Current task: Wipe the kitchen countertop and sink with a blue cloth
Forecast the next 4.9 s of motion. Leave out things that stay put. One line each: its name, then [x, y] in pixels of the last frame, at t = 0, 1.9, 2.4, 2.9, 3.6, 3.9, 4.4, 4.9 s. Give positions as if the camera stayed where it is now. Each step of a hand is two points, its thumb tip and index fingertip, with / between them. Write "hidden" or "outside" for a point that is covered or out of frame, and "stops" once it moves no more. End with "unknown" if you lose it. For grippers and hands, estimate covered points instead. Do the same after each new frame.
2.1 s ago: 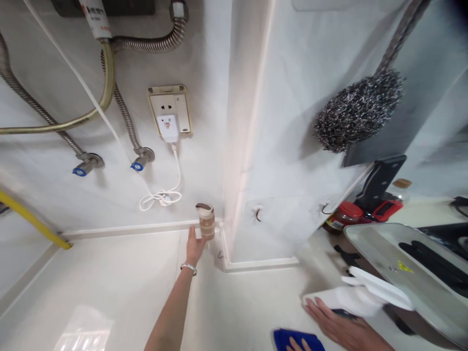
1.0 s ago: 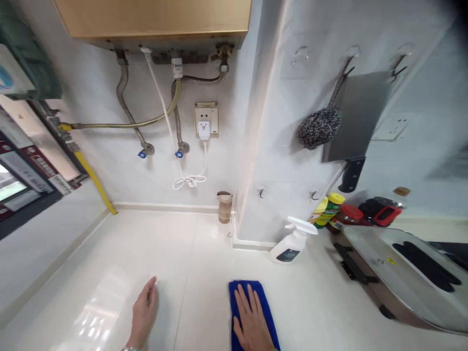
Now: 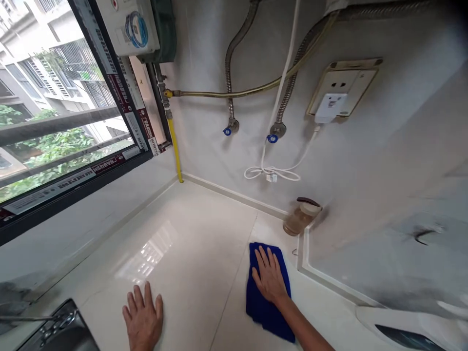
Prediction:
blue cloth: [269, 290] [190, 320] [143, 342] [113, 305] [162, 237] [189, 233] [242, 265] [266, 310]
left hand: [156, 298]/[146, 285] [103, 340]/[92, 332] outside/[83, 348] [92, 347]/[105, 333] [114, 297]/[122, 291] [120, 288]/[112, 277] [121, 285]/[112, 276] [121, 282]/[111, 273]
right hand: [256, 268]/[257, 249] [193, 341]/[172, 340] outside [94, 312]/[80, 300] [151, 230]/[151, 220] [181, 222]/[182, 213] [232, 258]/[237, 243] [253, 311]/[256, 288]

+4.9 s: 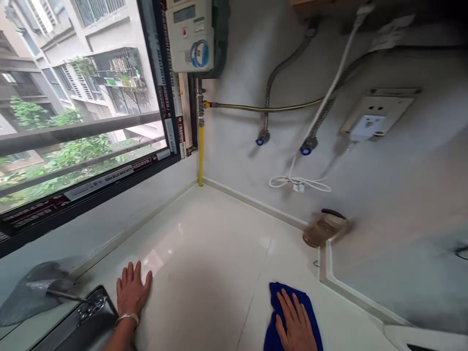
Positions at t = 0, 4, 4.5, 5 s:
blue cloth: [292, 318] outside outside outside
right hand: [278, 318]/[281, 294] outside outside unknown

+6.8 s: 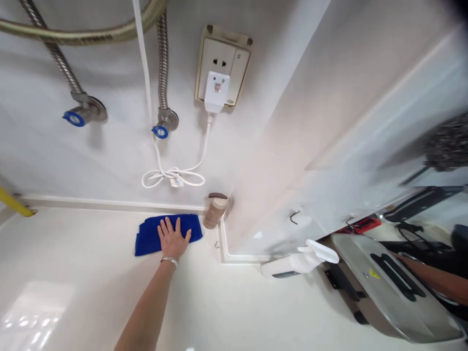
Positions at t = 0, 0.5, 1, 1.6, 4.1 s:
blue cloth: [167, 233] [169, 231] [176, 291] outside [169, 236]
left hand: [189, 230]/[178, 219] [190, 230]/[180, 218] [196, 295]/[189, 272] outside [196, 234]/[185, 222]

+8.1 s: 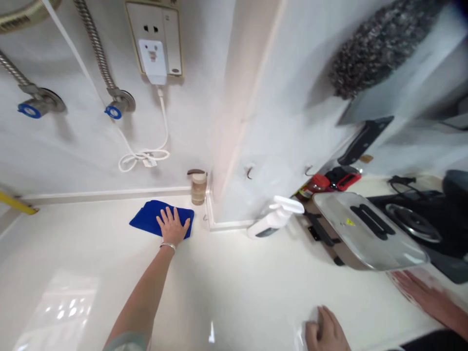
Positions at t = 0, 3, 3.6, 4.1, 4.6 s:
blue cloth: [163, 219] [242, 339] [244, 337] [239, 319] [224, 294]
left hand: [187, 220]/[174, 209] [264, 338]/[254, 304] [260, 332]/[256, 305] [255, 314]/[249, 289] [213, 284]/[207, 263]

